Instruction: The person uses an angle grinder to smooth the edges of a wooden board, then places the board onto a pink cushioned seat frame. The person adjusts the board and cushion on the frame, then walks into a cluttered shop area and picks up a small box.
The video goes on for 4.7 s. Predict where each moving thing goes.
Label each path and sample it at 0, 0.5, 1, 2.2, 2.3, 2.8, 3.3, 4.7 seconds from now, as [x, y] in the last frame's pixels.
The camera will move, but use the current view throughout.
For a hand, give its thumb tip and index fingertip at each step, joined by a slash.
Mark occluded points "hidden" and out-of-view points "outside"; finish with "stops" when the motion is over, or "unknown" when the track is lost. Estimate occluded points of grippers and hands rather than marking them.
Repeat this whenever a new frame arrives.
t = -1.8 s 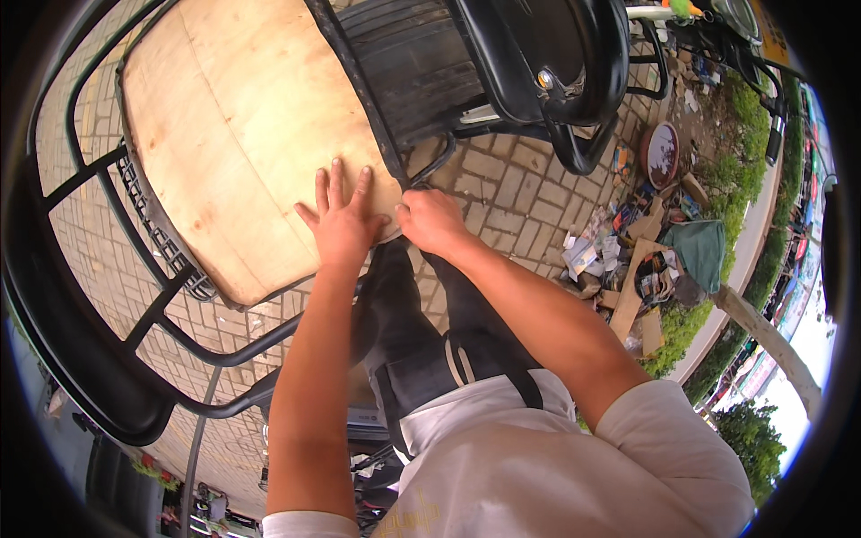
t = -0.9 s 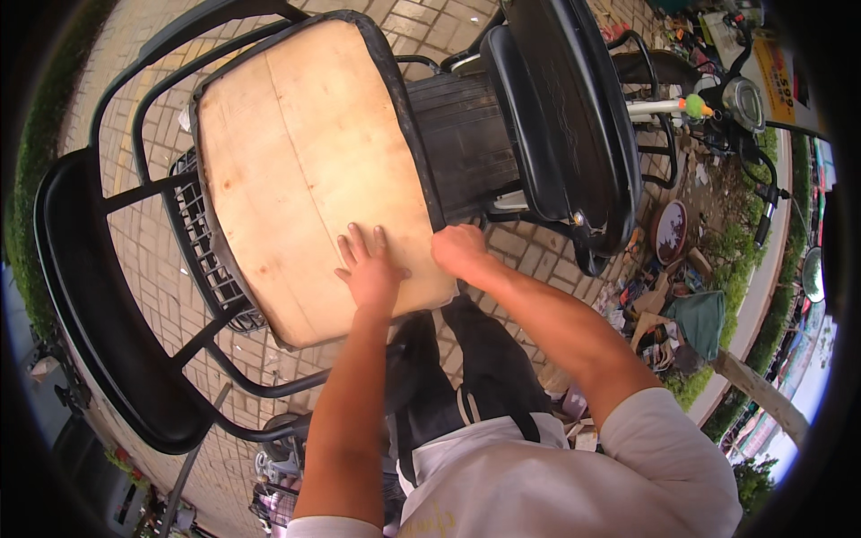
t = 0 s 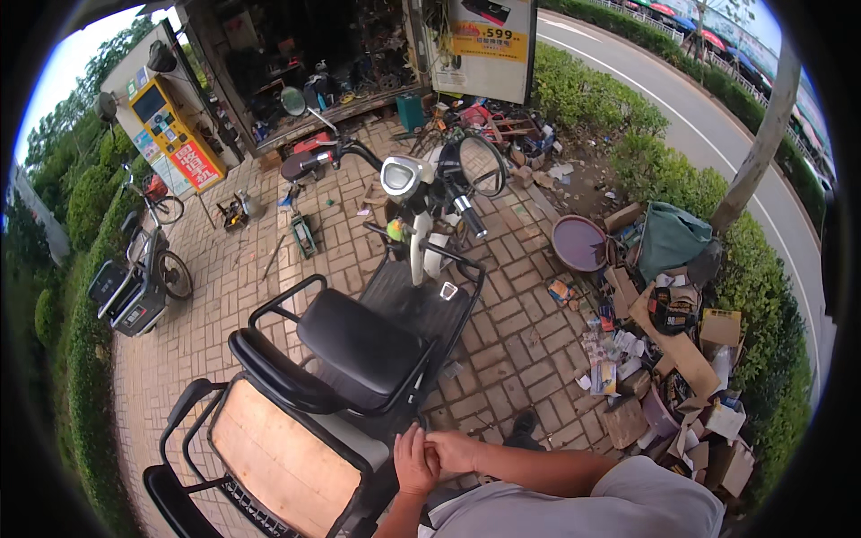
left hand: [432, 449]/[427, 433] [474, 369]/[464, 378] [508, 282]/[505, 292] [411, 120]/[412, 124] [399, 115]/[400, 119] [350, 109]/[351, 111] [335, 48]/[335, 50] [304, 44]/[296, 46]
right hand: [420, 451]/[405, 449] [582, 295]/[580, 295] [643, 287]/[643, 293] [486, 108]/[489, 110] [443, 86]/[445, 88] [425, 88]/[429, 89] [385, 75]/[387, 78] [357, 17]/[359, 18]

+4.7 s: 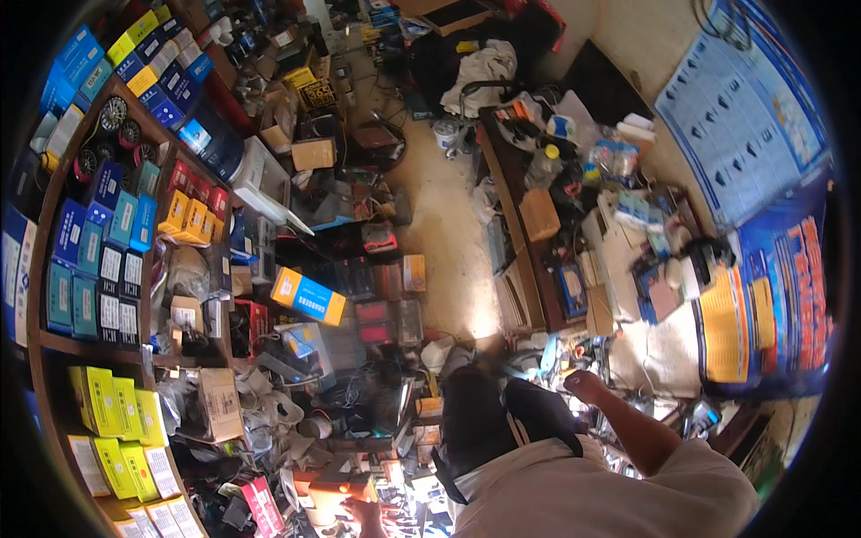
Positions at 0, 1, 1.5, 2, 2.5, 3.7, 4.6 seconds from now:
open narrow cardboard box: [278, 121] [278, 121] [278, 121] [278, 121] [281, 120] [304, 187] [304, 187]
left hand: [373, 497]/[346, 497] [380, 244]/[383, 251] [435, 217]/[438, 215] [446, 142]/[450, 143] [436, 132]/[439, 133] [442, 167]/[445, 164] [576, 159]/[598, 162]
right hand: [568, 388]/[568, 387] [396, 127]/[401, 130] [330, 105]/[334, 106] [319, 131]/[326, 135] [288, 120]/[289, 124] [314, 135]/[315, 137] [325, 143]/[330, 142]

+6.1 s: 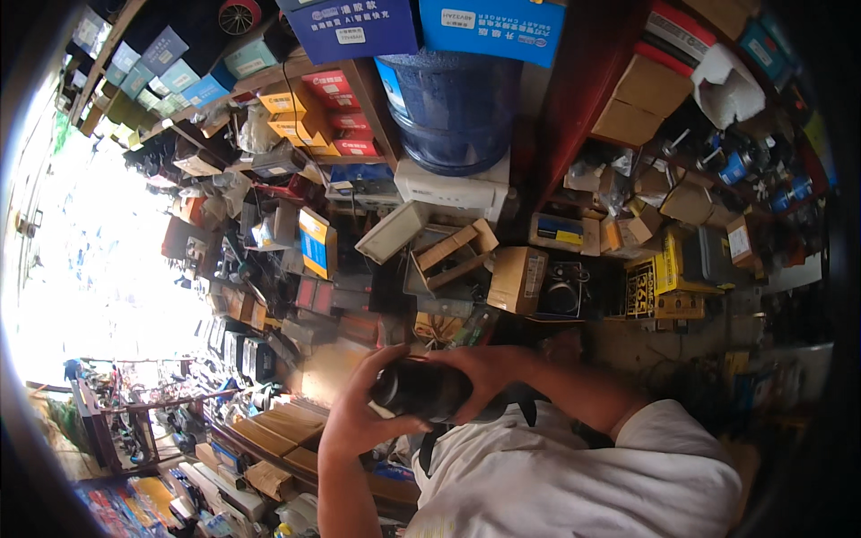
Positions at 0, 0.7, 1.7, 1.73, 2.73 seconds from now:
open narrow cardboard box: [455, 253] [455, 253] [361, 301] [358, 299] [352, 249]
black flask with red-button stopper: [422, 389] [534, 358] [506, 374] [503, 375] [471, 274]
left hand: [430, 429]/[399, 349] [419, 273]/[413, 275] [352, 339]/[355, 340] [351, 335]/[355, 336] [435, 267]/[433, 253]
right hand: [459, 426]/[418, 375] [503, 379]/[518, 337] [476, 382]/[484, 350] [471, 382]/[480, 351] [451, 280]/[460, 258]

